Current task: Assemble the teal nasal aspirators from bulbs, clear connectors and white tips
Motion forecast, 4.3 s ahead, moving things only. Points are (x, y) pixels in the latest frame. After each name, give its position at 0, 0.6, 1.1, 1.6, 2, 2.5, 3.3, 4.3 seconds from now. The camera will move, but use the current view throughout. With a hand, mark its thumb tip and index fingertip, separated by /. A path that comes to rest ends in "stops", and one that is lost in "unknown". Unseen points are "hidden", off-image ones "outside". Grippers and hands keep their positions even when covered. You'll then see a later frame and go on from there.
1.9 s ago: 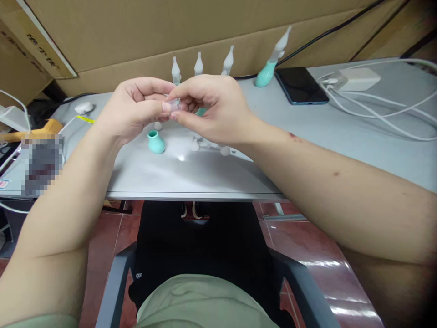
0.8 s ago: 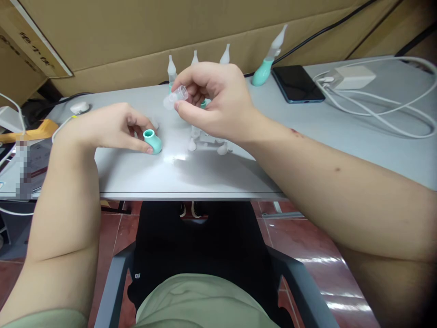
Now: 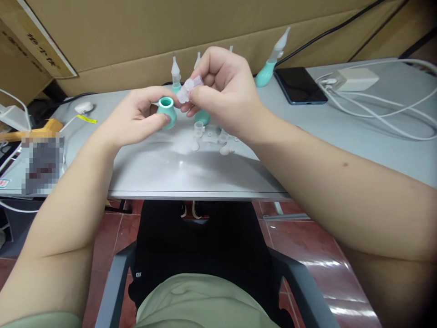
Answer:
teal bulb: (167, 112) (171, 115) (164, 113) (160, 117) (163, 123) (164, 121) (165, 122) (160, 121)
clear connector: (189, 89) (186, 98) (184, 100) (182, 104) (184, 111) (184, 113) (184, 115) (179, 105)
left hand: (173, 125)/(171, 117) (178, 124)/(171, 127) (189, 112)/(170, 124) (194, 115)/(167, 120) (192, 120)/(167, 129) (185, 136)/(170, 131) (196, 131)/(166, 138) (186, 119)/(168, 132)
right hand: (182, 104)/(197, 84) (183, 109)/(190, 98) (179, 112)/(184, 101) (167, 118)/(174, 109) (178, 123)/(177, 117) (174, 125)/(174, 120) (179, 127)/(170, 127) (172, 116)/(175, 106)

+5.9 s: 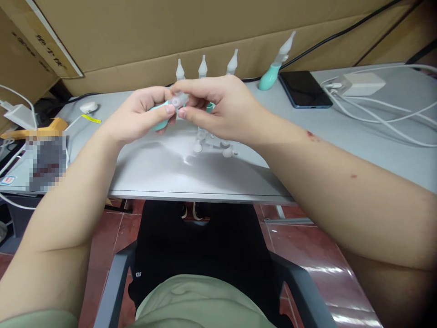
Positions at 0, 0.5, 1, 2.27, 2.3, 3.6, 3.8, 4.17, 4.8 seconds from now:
teal bulb: (160, 118) (132, 82) (136, 88) (170, 133) (170, 134) (166, 142) (165, 144) (165, 146) (167, 118)
clear connector: (178, 101) (144, 65) (150, 74) (185, 111) (186, 111) (184, 121) (184, 123) (184, 128) (178, 112)
white pointed tip: hidden (160, 126) hidden (199, 97) (199, 97) (192, 115) (192, 119) (191, 124) (186, 104)
left hand: (187, 111)/(171, 115) (149, 77)/(138, 76) (153, 90)/(142, 82) (199, 120)/(187, 124) (199, 119)/(188, 124) (186, 133)/(181, 138) (184, 132)/(177, 142) (182, 135)/(175, 145) (179, 125)/(180, 117)
right hand: (177, 112)/(167, 107) (177, 117)/(171, 121) (182, 134)/(176, 138) (190, 113)/(191, 96) (190, 113)/(191, 97) (190, 122)/(187, 117) (190, 125)/(185, 120) (190, 127)/(185, 128) (190, 107)/(172, 91)

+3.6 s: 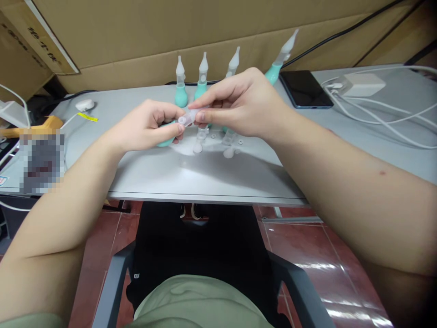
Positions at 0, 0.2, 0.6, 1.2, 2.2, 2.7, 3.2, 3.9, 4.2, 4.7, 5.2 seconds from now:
teal bulb: (165, 142) (164, 144) (164, 147) (166, 117) (158, 116) (158, 115) (159, 113) hidden hidden hidden hidden
clear connector: (184, 120) (184, 123) (184, 128) (178, 111) (153, 103) (157, 102) (157, 102) (157, 102) hidden hidden hidden
white pointed tip: (193, 115) (192, 119) (191, 124) (185, 103) (150, 90) (154, 87) stops
white pointed tip: (197, 147) (197, 147) (197, 147) (197, 147) (197, 147) (197, 147) (195, 147) (195, 139) (200, 124) (200, 118) (198, 118)
left hand: (186, 133)/(181, 138) (184, 133)/(177, 142) (182, 135)/(175, 145) (178, 124)/(180, 117) (164, 116)/(152, 77) (195, 140)/(193, 141) (191, 153)/(195, 150) (194, 144)/(199, 140) (215, 133)/(201, 122) (211, 130)/(199, 115) (208, 128)/(196, 114)
right hand: (190, 121)/(187, 117) (191, 125)/(186, 120) (190, 127)/(185, 128) (191, 106)/(171, 89) (218, 96)/(203, 101) (213, 138)/(219, 145) (213, 146)/(217, 155) (213, 126)/(209, 135) (209, 112)/(213, 117) (202, 116)/(206, 120) (200, 116)/(198, 119)

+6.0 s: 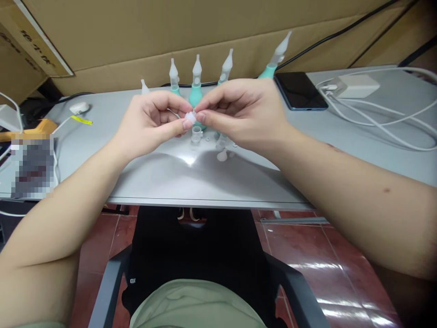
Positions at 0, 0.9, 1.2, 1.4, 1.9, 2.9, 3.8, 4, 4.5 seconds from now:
white pointed tip: (190, 118) (188, 118) (188, 118) (188, 118) (188, 119) (190, 120) (187, 118) (183, 108) (182, 118)
left hand: (197, 127)/(182, 115) (200, 124)/(183, 115) (201, 123)/(184, 114) (201, 124)/(188, 114) (201, 125)/(187, 115) (196, 127)/(191, 114) (192, 126)/(188, 114) (188, 120)/(183, 103) (191, 129)/(185, 114)
right hand: (192, 115)/(191, 118) (196, 121)/(195, 129) (194, 122)/(194, 129) (199, 124)/(195, 131) (191, 124)/(193, 129) unknown

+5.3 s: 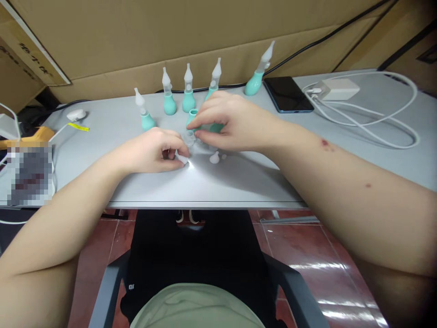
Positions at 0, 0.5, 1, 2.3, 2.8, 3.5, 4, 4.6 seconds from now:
clear connector: (190, 138) (190, 139) (190, 139) (183, 132) (183, 131) (183, 134) (183, 138) (182, 138)
left hand: (179, 163)/(186, 163) (183, 139)/(189, 132) (182, 139)/(184, 141) (189, 131)/(178, 125) (188, 132)/(179, 124) (191, 135)/(178, 126) (194, 139)/(180, 131) (196, 132)/(183, 131)
right hand: (197, 132)/(186, 135) (203, 132)/(205, 139) (206, 140)/(202, 148) (179, 129)/(190, 127) (186, 128)/(192, 129) (180, 137)/(192, 132) (188, 135)/(192, 135) (180, 139)/(192, 135)

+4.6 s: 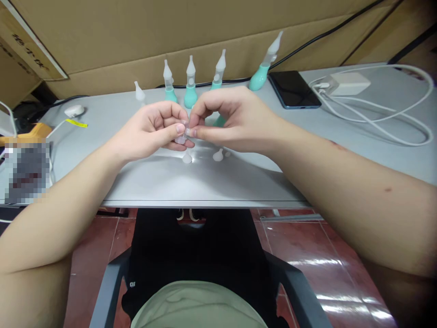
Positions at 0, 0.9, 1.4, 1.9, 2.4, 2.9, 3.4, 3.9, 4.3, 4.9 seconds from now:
left hand: (197, 128)/(184, 128) (197, 124)/(183, 125) (191, 120)/(186, 104) (192, 124)/(194, 108) (201, 137)/(195, 113) (198, 134)/(194, 112) (198, 136)/(194, 120) (197, 141)/(194, 127) (192, 138)/(195, 132) (183, 144)/(194, 137)
right hand: (181, 136)/(193, 132) (182, 131)/(188, 121) (181, 130)/(182, 127) (182, 129)/(192, 131) (180, 129)/(194, 128) (183, 129)/(190, 132) (189, 129)/(191, 133) (191, 132)/(192, 136) (189, 135)/(192, 137) (190, 136)/(193, 141)

